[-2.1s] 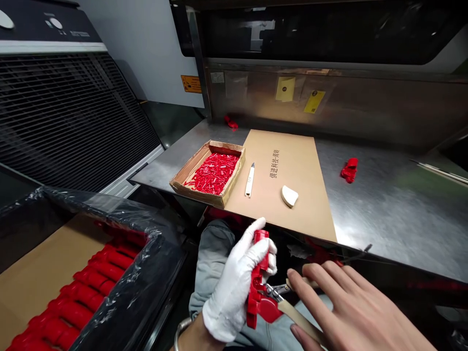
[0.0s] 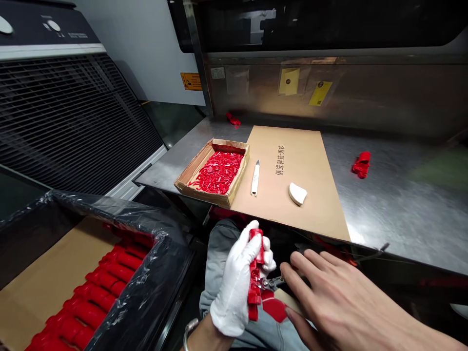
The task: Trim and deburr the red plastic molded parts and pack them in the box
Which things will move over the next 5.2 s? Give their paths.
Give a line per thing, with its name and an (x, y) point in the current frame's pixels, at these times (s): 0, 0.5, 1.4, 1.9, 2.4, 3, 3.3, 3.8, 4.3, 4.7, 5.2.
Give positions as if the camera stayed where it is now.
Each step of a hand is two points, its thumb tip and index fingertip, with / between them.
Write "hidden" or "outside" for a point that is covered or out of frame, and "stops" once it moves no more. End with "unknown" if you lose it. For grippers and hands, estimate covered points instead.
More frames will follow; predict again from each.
cream-handled cutting pliers: (285, 293) (241, 261) (180, 212) (269, 166) (368, 160) (333, 202) (318, 243) (297, 274) (304, 290) (298, 295) (296, 294)
red plastic molded part: (255, 275) (224, 262) (165, 227) (194, 148) (267, 185) stops
red plastic molded part: (361, 164) (361, 164) (361, 164) (361, 164) (371, 155) (305, 196) (290, 228) (267, 250) (261, 277) stops
left hand: (263, 234)/(262, 225) (225, 218)/(229, 214) (161, 180)/(163, 182) (206, 130)/(204, 130) (286, 161)/(284, 163) unknown
right hand: (288, 296)/(289, 281) (247, 264)/(251, 256) (181, 216)/(193, 214) (266, 168)/(274, 173) (360, 163)/(371, 162) (328, 198)/(322, 187) (306, 242)/(304, 225) (298, 274)/(296, 251) (310, 297)/(298, 264) (302, 298)/(291, 267) (302, 294)/(289, 266)

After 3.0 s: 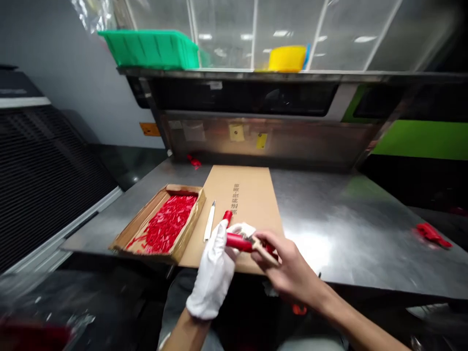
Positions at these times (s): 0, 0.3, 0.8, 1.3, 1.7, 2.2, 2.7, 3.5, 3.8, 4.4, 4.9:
cream-handled cutting pliers: (263, 250) (246, 303) outside outside outside outside outside outside outside (171, 333) (166, 228)
red plastic molded part: (245, 244) (228, 286) (209, 318) outside outside outside outside outside (206, 349) (146, 337) (94, 328)
right hand: (259, 246)/(254, 235) (238, 303)/(233, 285) (231, 348)/(222, 321) outside/(232, 332) outside/(226, 339) outside/(228, 335) outside/(234, 343) outside/(237, 349) outside/(241, 350) (173, 334)/(191, 326) (165, 236)/(177, 230)

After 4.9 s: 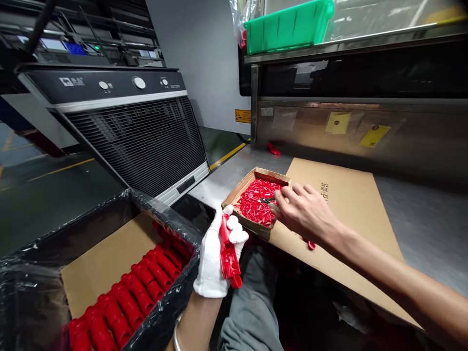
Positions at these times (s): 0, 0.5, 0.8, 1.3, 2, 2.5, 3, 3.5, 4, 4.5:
cream-handled cutting pliers: (275, 202) (332, 228) (435, 262) outside outside outside outside outside outside (405, 303)
red plastic molded part: (230, 253) (251, 296) (286, 328) (307, 327) (311, 333) (307, 333) (308, 333) (307, 333) (308, 334) (297, 327)
left hand: (222, 214)/(232, 210) (256, 248)/(271, 253) (292, 284)/(307, 302) (309, 270)/(322, 267) (321, 279)/(327, 284) (318, 282)/(325, 287) (319, 282)/(327, 287) (317, 282)/(326, 286) (320, 288)/(329, 292) (300, 270)/(322, 283)
right hand: (276, 208)/(281, 207) (326, 234)/(326, 215) (420, 266)/(424, 256) outside/(367, 345) outside/(343, 339) outside outside/(348, 345) outside outside (393, 305)/(381, 285)

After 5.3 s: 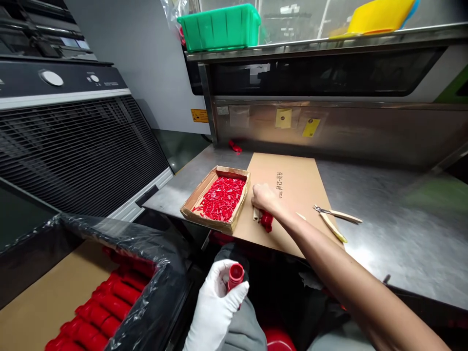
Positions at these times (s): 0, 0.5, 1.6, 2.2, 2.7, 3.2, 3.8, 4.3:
red plastic molded part: (235, 280) (232, 295) (259, 297) (259, 292) (257, 291) (258, 291) (269, 289) (275, 300)
white-handled craft knife: (257, 209) (260, 179) (296, 298) (299, 296) (299, 297) (313, 292) (302, 285) (298, 287)
left hand: (250, 281)/(237, 269) (242, 277)/(231, 267) (260, 299)/(266, 289) (268, 296)/(265, 282) (268, 294)/(260, 283) (270, 294)/(259, 284) (265, 294)/(264, 285) (274, 307)/(272, 290)
right hand: (250, 200)/(255, 196) (256, 186)/(259, 184) (304, 310)/(289, 288) (302, 306)/(289, 285) (300, 308)/(289, 285) (291, 297)/(293, 309) (283, 280)/(285, 297) (290, 300)/(282, 303)

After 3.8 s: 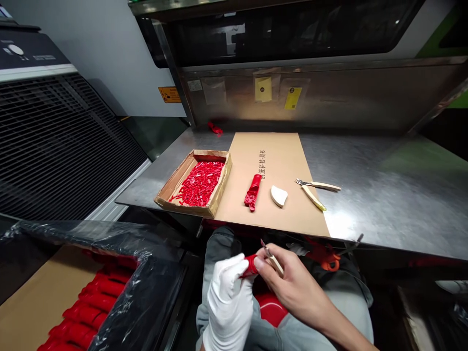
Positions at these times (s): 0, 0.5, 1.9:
red plastic molded part: (249, 266) (256, 275) (245, 267)
white-handled craft knife: (273, 259) (271, 262) (278, 268)
left hand: (247, 271)/(244, 263) (256, 280)/(254, 266) (251, 269)/(245, 259)
right hand: (261, 256)/(265, 270) (270, 273)/(262, 276) (280, 271)/(272, 256)

